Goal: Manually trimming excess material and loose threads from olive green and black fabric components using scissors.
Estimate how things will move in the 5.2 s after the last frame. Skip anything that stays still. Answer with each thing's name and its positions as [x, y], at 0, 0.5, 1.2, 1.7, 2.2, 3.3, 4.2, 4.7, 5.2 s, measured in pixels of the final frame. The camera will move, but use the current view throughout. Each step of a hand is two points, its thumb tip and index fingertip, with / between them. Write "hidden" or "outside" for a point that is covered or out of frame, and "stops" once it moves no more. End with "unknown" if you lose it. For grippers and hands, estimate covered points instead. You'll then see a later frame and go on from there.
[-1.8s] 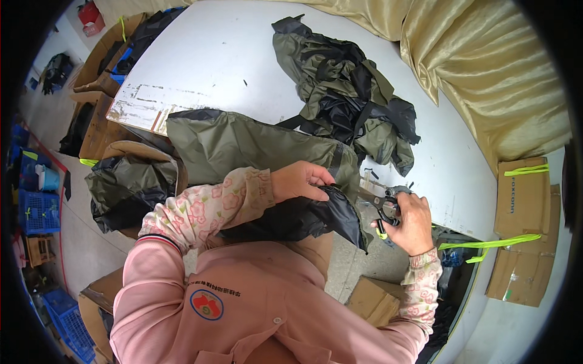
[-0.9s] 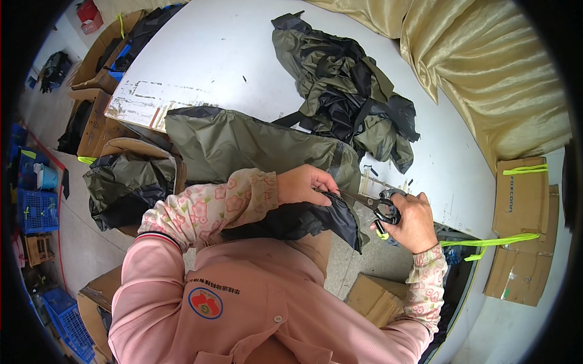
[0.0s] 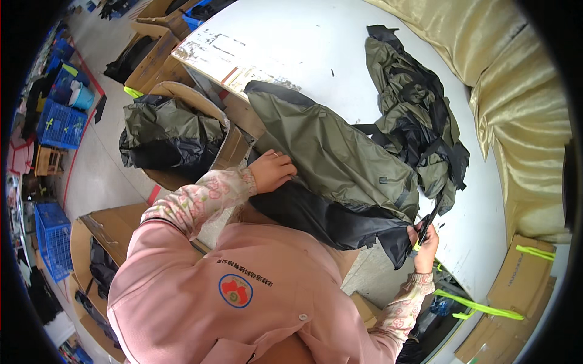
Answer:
black scissors: [426, 225] [428, 223] [420, 223] [444, 147] [513, 186] outside [447, 263] [388, 225] [371, 227]
olive and black fabric piece: [328, 173] [328, 169] [328, 166] [169, 130] stops
olive and black fabric piece: hidden hidden hidden [433, 114] [459, 128] [423, 294] [354, 185] [333, 186] [327, 182]
left hand: [289, 180]/[294, 175] [298, 175]/[298, 172] [269, 130]/[268, 128] [114, 101]/[113, 100] [289, 111]/[293, 95] [399, 219]/[406, 227] [233, 231]/[256, 210] [332, 142]/[338, 138] [332, 115]/[338, 108]
right hand: [410, 229]/[418, 233] [412, 228]/[420, 231] [402, 228]/[412, 229] [437, 146]/[451, 147] [481, 175]/[493, 178] outside [431, 266]/[436, 264] [382, 230]/[389, 225] [366, 225]/[370, 227]

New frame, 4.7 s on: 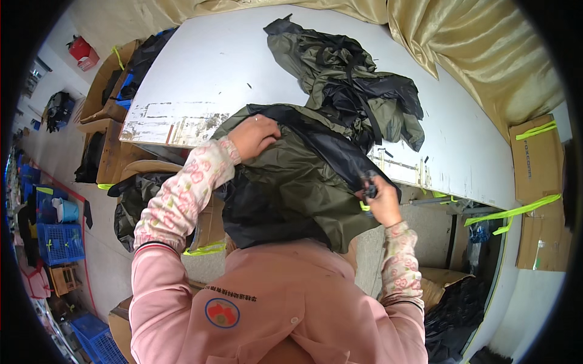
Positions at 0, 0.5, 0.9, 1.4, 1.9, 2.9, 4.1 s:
black scissors: [369, 187] [358, 197] [422, 187] [411, 183] [376, 158] [391, 188] [390, 189]
olive and black fabric piece: [296, 179] [293, 180] [310, 175] [306, 173] [299, 175] [282, 154] [279, 154]
left hand: [273, 143]/[277, 137] [267, 121]/[269, 112] [230, 99]/[231, 100] [243, 106]/[247, 106] [244, 101]/[245, 93] [363, 187]/[364, 178] [361, 188]/[361, 179]
right hand: [366, 194]/[369, 187] [353, 198]/[358, 198] [401, 197]/[411, 192] [399, 194]/[406, 189] [375, 170]/[377, 162] [395, 207]/[412, 195] [396, 205]/[411, 191]

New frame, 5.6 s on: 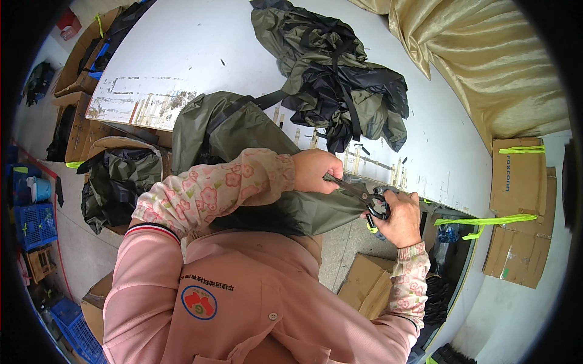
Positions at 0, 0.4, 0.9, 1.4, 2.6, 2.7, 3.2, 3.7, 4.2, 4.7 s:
black scissors: [364, 197] [360, 195] [361, 183] [353, 174] [305, 148] [307, 147] [313, 149] [364, 116] [313, 172] [310, 162]
olive and black fabric piece: [246, 143] [246, 143] [265, 179] [254, 175] [244, 185] [245, 185] [249, 182] [241, 118] [237, 99] [231, 103]
left hand: [334, 190]/[335, 179] [334, 191]/[334, 182] [280, 135]/[271, 127] [234, 137]/[238, 119] [243, 150]/[254, 132] [241, 148]/[253, 133] [237, 125]/[242, 125] [222, 19]/[226, 18] [255, 152]/[265, 144] [258, 141]/[259, 137]
right hand: [367, 215]/[387, 205] [366, 216]/[381, 210] [344, 196]/[353, 193] [347, 187]/[356, 184] [294, 170]/[310, 156] [297, 164]/[313, 153] [300, 172]/[309, 166] [345, 136]/[346, 125] [306, 176]/[316, 174] [300, 166]/[311, 162]

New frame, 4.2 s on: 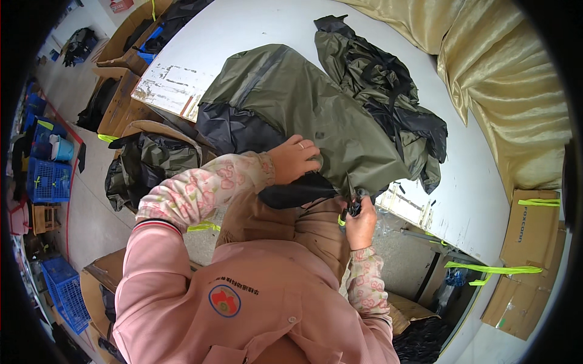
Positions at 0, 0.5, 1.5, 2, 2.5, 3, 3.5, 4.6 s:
black scissors: [353, 202] [353, 192] [352, 192] [351, 194] [357, 189] [375, 203] [379, 207] [388, 203]
olive and black fabric piece: [296, 118] [291, 122] [291, 131] [290, 132] [282, 136] [297, 148] [303, 151] [302, 164]
left hand: [304, 173]/[316, 168] [311, 164]/[313, 161] [321, 183]/[327, 176] [321, 184]/[327, 179] [332, 188]/[336, 183] [247, 158]/[255, 146] [256, 147]/[259, 145] [274, 149]/[267, 161]
right hand: [347, 204]/[355, 204] [343, 194]/[354, 193] [355, 212]/[374, 199] [352, 215]/[371, 207] [342, 197]/[354, 192] [366, 207]/[376, 205] [373, 208]/[380, 206] [381, 206]/[389, 203]

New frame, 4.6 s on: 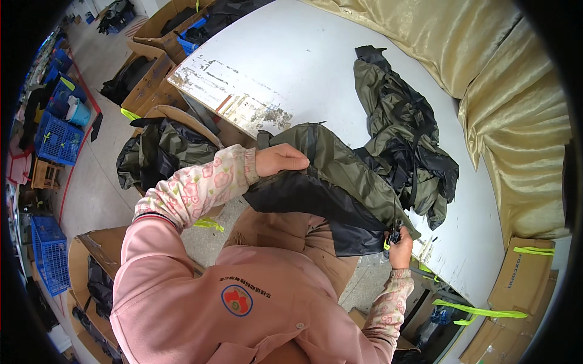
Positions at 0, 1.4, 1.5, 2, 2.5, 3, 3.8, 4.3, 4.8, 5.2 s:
black scissors: [394, 232] [444, 278] [437, 317] [405, 302] [400, 190] [465, 198] [390, 200] [419, 221] [418, 214] [422, 224]
olive and black fabric piece: [328, 182] [177, 155] stops
olive and black fabric piece: [405, 144] [426, 133] [413, 134] [339, 185] [328, 193] [333, 199] [329, 214] [330, 216] [327, 230] [329, 229]
left hand: [307, 164]/[296, 173] [293, 126]/[304, 99] [332, 126]/[353, 96] [292, 232]/[298, 223] [302, 177]/[298, 163] [262, 165]/[261, 159] [299, 182]/[302, 174] [300, 183]/[305, 176] [364, 221]/[367, 214] [365, 218]/[367, 216]
right hand: [388, 234]/[395, 232] [402, 288]/[422, 278] [397, 321]/[420, 315] [390, 306]/[397, 304] [388, 191]/[400, 188] [442, 203]/[446, 205] [392, 213]/[398, 205] [400, 225]/[409, 222] [395, 225]/[401, 222] [401, 227]/[410, 224]

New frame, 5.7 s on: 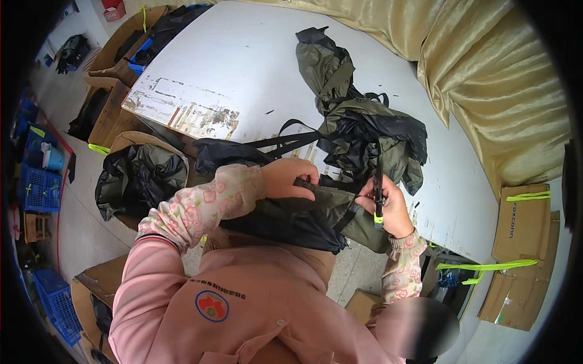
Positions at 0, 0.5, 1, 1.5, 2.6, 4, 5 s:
black scissors: [378, 185] [383, 198] [376, 214] [373, 215] [386, 193] [380, 185] [389, 212]
olive and black fabric piece: [287, 212] [292, 223] [296, 224] [297, 224] [287, 208] [274, 161] [302, 176]
left hand: [316, 199]/[317, 186] [341, 217]/[346, 207] [338, 217]/[342, 210] [338, 220]/[343, 212] [299, 194]/[303, 180] [265, 101]/[267, 83] [341, 129]/[347, 131]
right hand: [358, 202]/[368, 193] [371, 216]/[388, 205] [385, 232]/[398, 215] [385, 232]/[398, 216] [368, 211]/[377, 199] [359, 194]/[376, 194] [375, 218]/[382, 205]

